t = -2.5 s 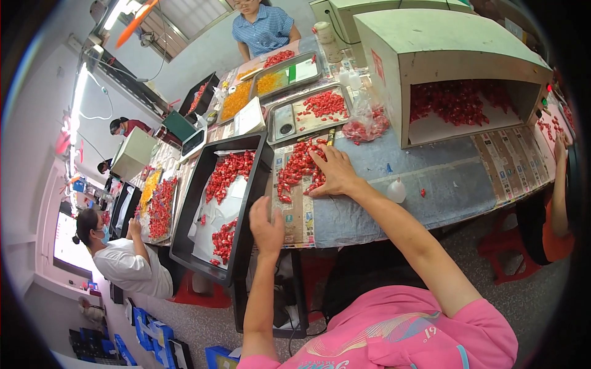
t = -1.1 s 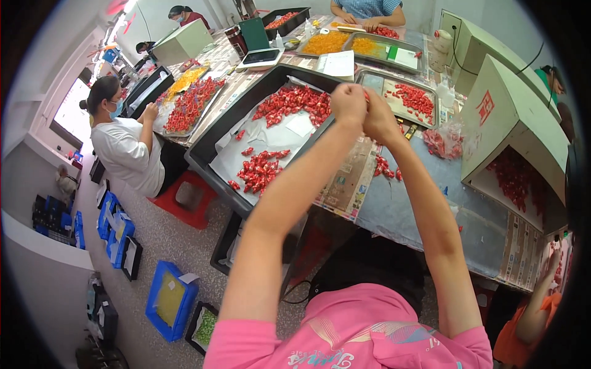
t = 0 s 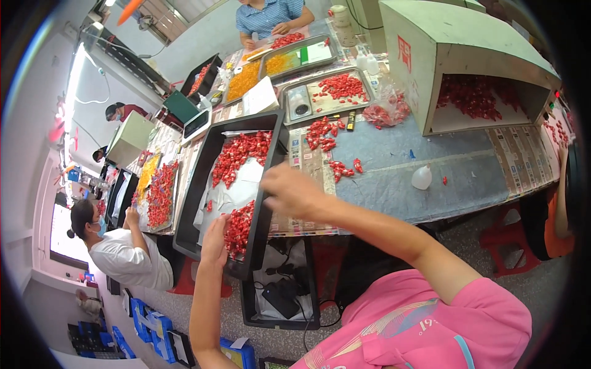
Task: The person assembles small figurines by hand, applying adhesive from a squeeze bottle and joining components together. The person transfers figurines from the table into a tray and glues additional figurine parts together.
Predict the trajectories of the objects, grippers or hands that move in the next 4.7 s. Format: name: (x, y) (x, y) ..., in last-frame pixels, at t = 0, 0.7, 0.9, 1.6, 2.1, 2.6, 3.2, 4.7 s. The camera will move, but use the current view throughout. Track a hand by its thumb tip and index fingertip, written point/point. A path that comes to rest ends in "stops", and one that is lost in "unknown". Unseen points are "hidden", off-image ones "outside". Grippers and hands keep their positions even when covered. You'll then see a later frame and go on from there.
handful of red figurines: (322, 134) (319, 131) (327, 129) (333, 127) (337, 126) (259, 151) hidden hidden
handful of red figurines: (344, 170) hidden hidden hidden (357, 168) (369, 163) (222, 209) hidden
few red figurines: hidden hidden hidden hidden hidden (330, 152) (330, 152) (237, 209)
left hand: (221, 217)/(229, 215) (331, 135)/(308, 121) (345, 127)/(320, 118) (338, 133)/(336, 131) (336, 131)/(336, 127) (258, 134)/(261, 131) (223, 230)/(225, 219) (193, 231)/(195, 225)
right hand: (271, 200)/(267, 188) (333, 182)/(333, 168) (336, 181)/(338, 170) (339, 181)/(344, 173) (349, 170)/(353, 162) (352, 157)/(354, 158) (216, 215)/(221, 207) (245, 208)/(238, 203)

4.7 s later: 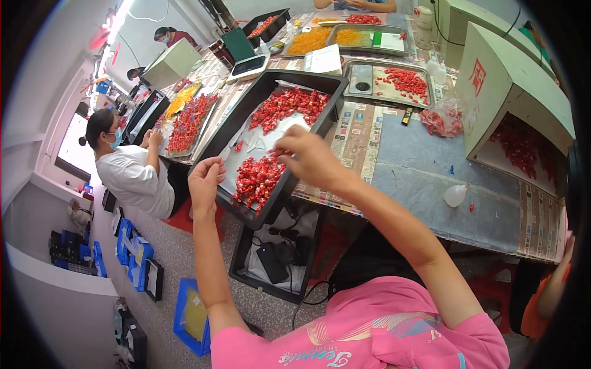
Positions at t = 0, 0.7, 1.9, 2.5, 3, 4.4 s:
white squeeze glue bottle: (454, 195) (454, 195) (454, 195) (454, 195) (454, 195) (478, 219)
small red figurine: hidden hidden hidden (510, 153) (450, 243) (431, 210)
left hand: (217, 164)/(220, 159) (220, 176)/(222, 171) (431, 283)/(437, 280) (445, 263)/(450, 261) (448, 244)/(451, 237) (428, 212)/(433, 206)
right hand: (283, 157)/(278, 150) (359, 258)/(355, 252) (505, 136)/(505, 124) (505, 158)/(509, 152) (451, 245)/(460, 239) (470, 225)/(480, 209)

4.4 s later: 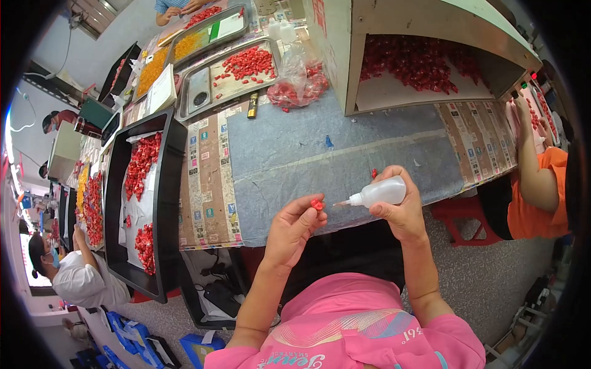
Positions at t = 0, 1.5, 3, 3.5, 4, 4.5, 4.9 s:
white squeeze glue bottle: (380, 193) (374, 193) hidden (369, 198) (369, 199) (373, 199) (373, 203)
right hand: (370, 208)/(382, 176) (366, 201)/(372, 183) unknown

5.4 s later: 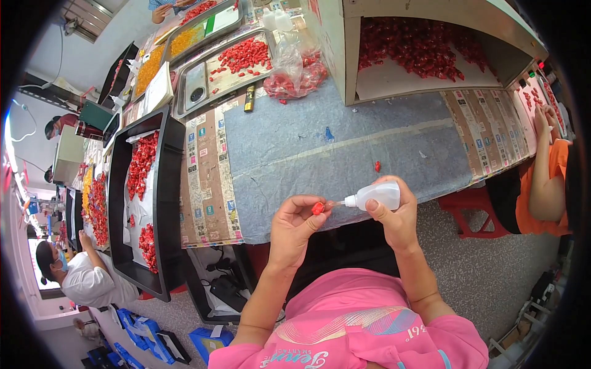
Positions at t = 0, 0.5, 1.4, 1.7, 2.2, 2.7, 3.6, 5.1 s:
white squeeze glue bottle: (377, 196) (377, 195) (377, 194) (377, 194) (368, 181) (321, 165) stops
small red figurine: (319, 208) (319, 207) (319, 204) (319, 205) (317, 203) (304, 217) (317, 219) (346, 220)
left hand: (324, 215)/(318, 201) (324, 215)/(319, 202) (321, 211)/(323, 198) (320, 211)/(323, 198) (317, 212)/(319, 198) (301, 228)/(302, 209) (316, 229)/(315, 212) (347, 227)/(339, 217)

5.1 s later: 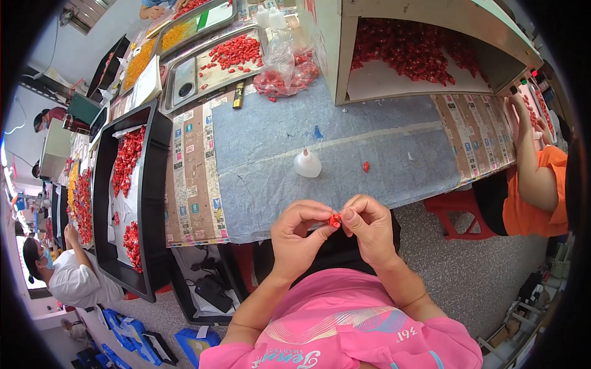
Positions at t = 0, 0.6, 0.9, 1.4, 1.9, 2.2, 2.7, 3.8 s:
right hand: (344, 213)/(347, 220) (347, 213)/(352, 222) (346, 213)/(349, 219) (343, 220)/(345, 217) (345, 220)/(348, 222) (344, 223)/(350, 220) (343, 223)/(349, 219) (348, 231)/(350, 224)

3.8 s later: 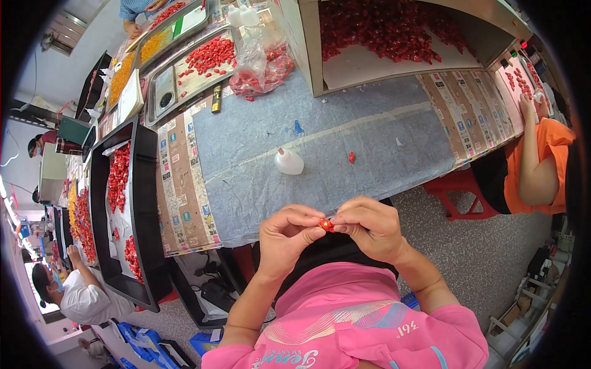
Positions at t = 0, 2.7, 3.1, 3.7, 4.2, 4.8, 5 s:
small red figurine: (326, 225) (320, 207) (319, 207) (315, 212) (321, 218) (324, 226) (325, 225)
left hand: (322, 232)/(317, 223) (313, 210)/(309, 202) (313, 210)/(309, 202) (313, 220)/(306, 208) (319, 228)/(313, 217) (321, 233)/(316, 220) (322, 232)/(317, 220)
right hand: (337, 227)/(338, 220) (331, 205)/(330, 200) (331, 205)/(330, 200) (329, 215)/(328, 209) (335, 222)/(334, 214) (337, 228)/(337, 222) (338, 224)/(337, 222)

